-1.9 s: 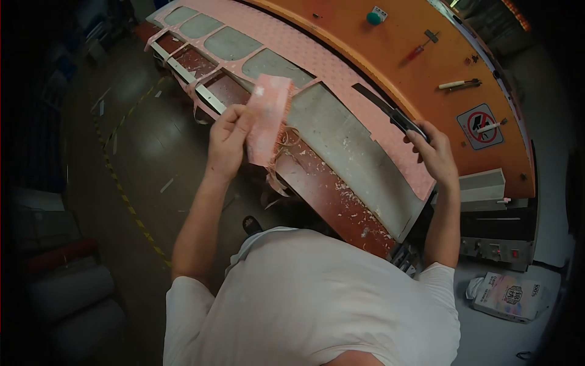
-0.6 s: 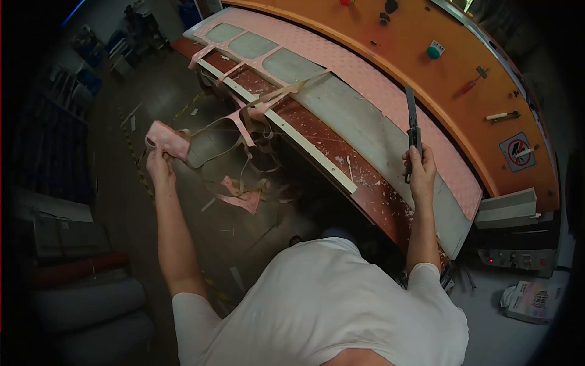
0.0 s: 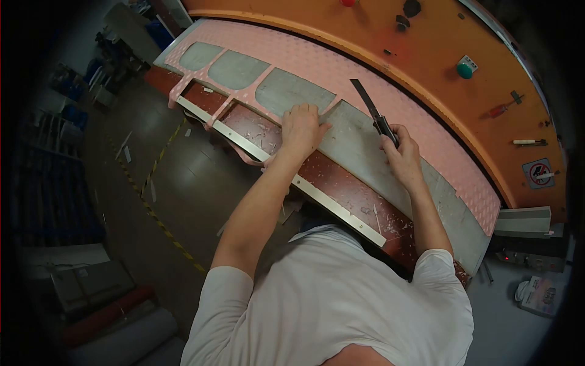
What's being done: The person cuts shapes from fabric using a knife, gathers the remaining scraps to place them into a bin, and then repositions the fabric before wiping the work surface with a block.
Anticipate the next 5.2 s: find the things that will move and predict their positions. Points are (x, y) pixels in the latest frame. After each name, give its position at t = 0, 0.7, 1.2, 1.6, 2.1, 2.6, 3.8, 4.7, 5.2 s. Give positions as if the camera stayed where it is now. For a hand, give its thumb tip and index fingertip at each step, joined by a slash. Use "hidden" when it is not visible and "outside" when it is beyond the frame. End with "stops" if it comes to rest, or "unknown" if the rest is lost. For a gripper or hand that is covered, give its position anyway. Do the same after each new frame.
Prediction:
black long-bladed knife: (378, 119) (314, 76) (213, 60) (212, 58) (222, 29) (193, 32) (174, 28) (157, 34) (155, 32)
pink and tan fabric scraps: (261, 124) (259, 102) (192, 95) (207, 89) (210, 82) (171, 73) (171, 64) (150, 61) (160, 59)
left hand: (325, 123)/(315, 116) (290, 81)/(287, 94) (168, 76)/(171, 77) (245, 83)/(239, 79) (239, 68)/(234, 74) (157, 56)/(159, 57) (169, 59)/(175, 63) (152, 53)/(147, 48) (161, 57)/(161, 61)
right hand: (384, 137)/(387, 131) (350, 130)/(354, 128) (278, 89)/(285, 88) (275, 88)/(284, 86) (274, 73)/(282, 72) (256, 76)/(265, 74) (220, 57)/(230, 55) (206, 57)/(213, 57) (191, 52)/(198, 51)

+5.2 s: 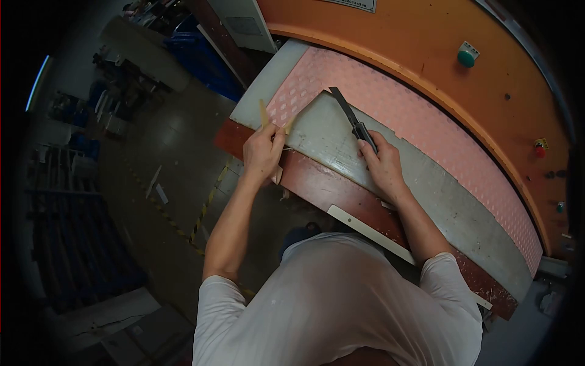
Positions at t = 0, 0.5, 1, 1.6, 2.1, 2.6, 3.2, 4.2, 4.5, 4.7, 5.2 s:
black long-bladed knife: (356, 124) (322, 85) (284, 80) (309, 117) (504, 197) (547, 176) (539, 177) stops
pink and tan fabric scraps: (277, 133) (262, 128) (204, 121) (261, 202) (258, 207) (275, 231) (260, 227) (209, 264) (249, 244) (222, 254) (148, 256)
left hand: (282, 130)/(277, 135) (267, 108)/(269, 116) (184, 93)/(191, 97) (222, 220)/(225, 224) (239, 202)/(244, 207) (250, 228)/(254, 233) (223, 223)/(229, 229) (151, 297)/(152, 293) (229, 265)/(227, 257) (224, 254)/(221, 245) (81, 250)/(74, 238)
right hand: (362, 141)/(363, 136) (326, 102)/(332, 99) (288, 91)/(299, 90) (321, 136)/(323, 125) (494, 189)/(496, 192) (533, 172)/(541, 182) (342, 263)/(337, 254) (260, 235)/(264, 233) (221, 240)/(227, 235) (174, 280)/(180, 270) (218, 256)/(219, 219)

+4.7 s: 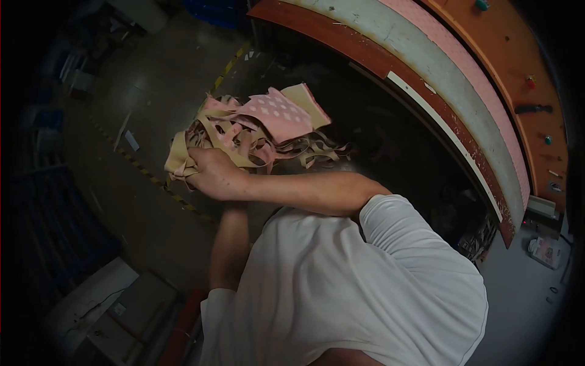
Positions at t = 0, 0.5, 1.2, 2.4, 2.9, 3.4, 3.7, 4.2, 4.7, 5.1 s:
pink and tan fabric scraps: (251, 133) (149, 113) (62, 116) (113, 22) hidden hidden outside hidden hidden hidden
right hand: (179, 173)/(188, 160) (233, 151)/(241, 99) (110, 88)/(108, 102) (104, 25)/(104, 15) unknown

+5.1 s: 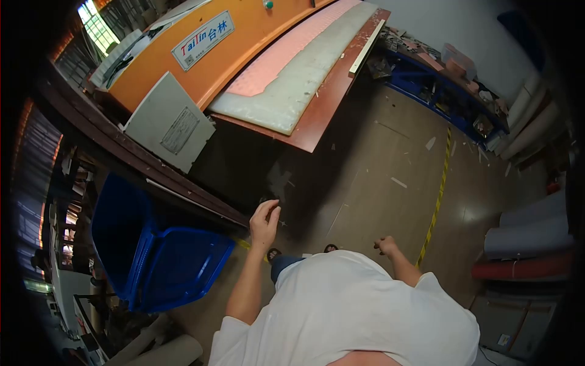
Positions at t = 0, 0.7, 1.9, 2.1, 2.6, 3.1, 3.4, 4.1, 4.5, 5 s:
pink patterned fabric sheet: (288, 48) (288, 48) (310, 28) (312, 30) (317, 29) (312, 32) (309, 36) (304, 42) (291, 49) (301, 36)
left hand: (277, 208)/(276, 202) (332, 49)/(328, 44) (328, 25)/(317, 22) (327, 26)/(317, 23) (326, 23)/(314, 21) (322, 21)/(316, 37) (319, 21)/(314, 37) (281, 50)/(279, 52) (281, 40)/(278, 43) (293, 29)/(286, 32)
right hand: (375, 240)/(376, 243) (421, 102)/(417, 104) (371, 26)/(375, 28) (372, 26)/(375, 27) (358, 2)/(355, 8) (349, 3)/(347, 8) (346, 5)/(345, 7) (343, 7)/(342, 8) (336, 5)/(334, 5) (375, 21)/(372, 20)

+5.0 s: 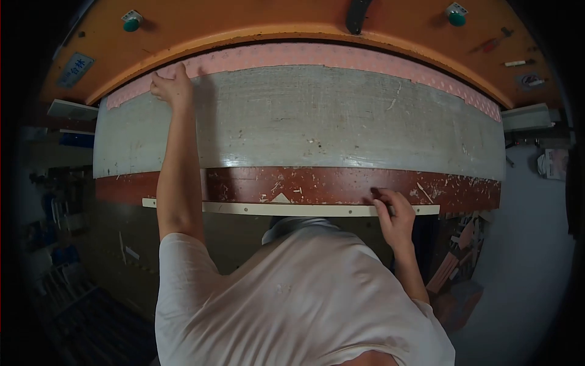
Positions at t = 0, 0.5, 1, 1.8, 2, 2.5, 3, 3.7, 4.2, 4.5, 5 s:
pink patterned fabric sheet: (306, 55) (316, 47) (318, 43) (378, 44) stops
white block: hidden hidden hidden hidden hidden hidden (475, 166) (462, 157) (516, 182) (523, 166) (432, 137)
left hand: (181, 63)/(165, 67) (253, 74)/(243, 58) (251, 74)/(243, 59) (258, 70)/(247, 60) (301, 63)/(290, 49) (443, 99)/(437, 81) (452, 104)/(446, 87) (449, 101)/(447, 86) (448, 102)/(446, 84) (449, 102)/(442, 82) (386, 105)/(378, 83)
right hand: (381, 198)/(385, 191) (380, 205)/(385, 208) (381, 197)/(387, 203) (382, 205)/(387, 210) (390, 222)/(393, 217) (464, 235)/(457, 233) (451, 223)/(450, 223) (461, 163)/(461, 152) (520, 183)/(517, 176) (525, 165)/(529, 157) (423, 137)/(433, 113)

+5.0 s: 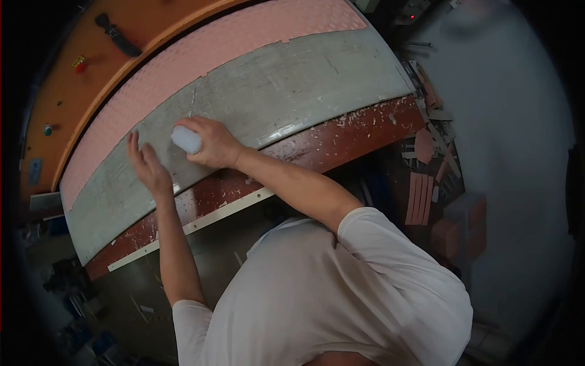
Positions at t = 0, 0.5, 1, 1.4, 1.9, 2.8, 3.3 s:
white block: (186, 139) (240, 62) (360, 26) (292, 36) (365, 39) (322, 64) (339, 71)
left hand: (145, 145)/(137, 133) (148, 266)/(140, 270) (201, 268)/(192, 271) (207, 239)/(198, 238) (268, 258)/(260, 260) (300, 256)/(294, 259) (313, 255)/(310, 258)
right hand: (202, 135)/(196, 106) (248, 71)/(249, 52) (341, 33)/(341, 19) (289, 43)/(290, 29) (367, 39)/(358, 25) (313, 38)/(307, 55) (317, 48)/(312, 67)

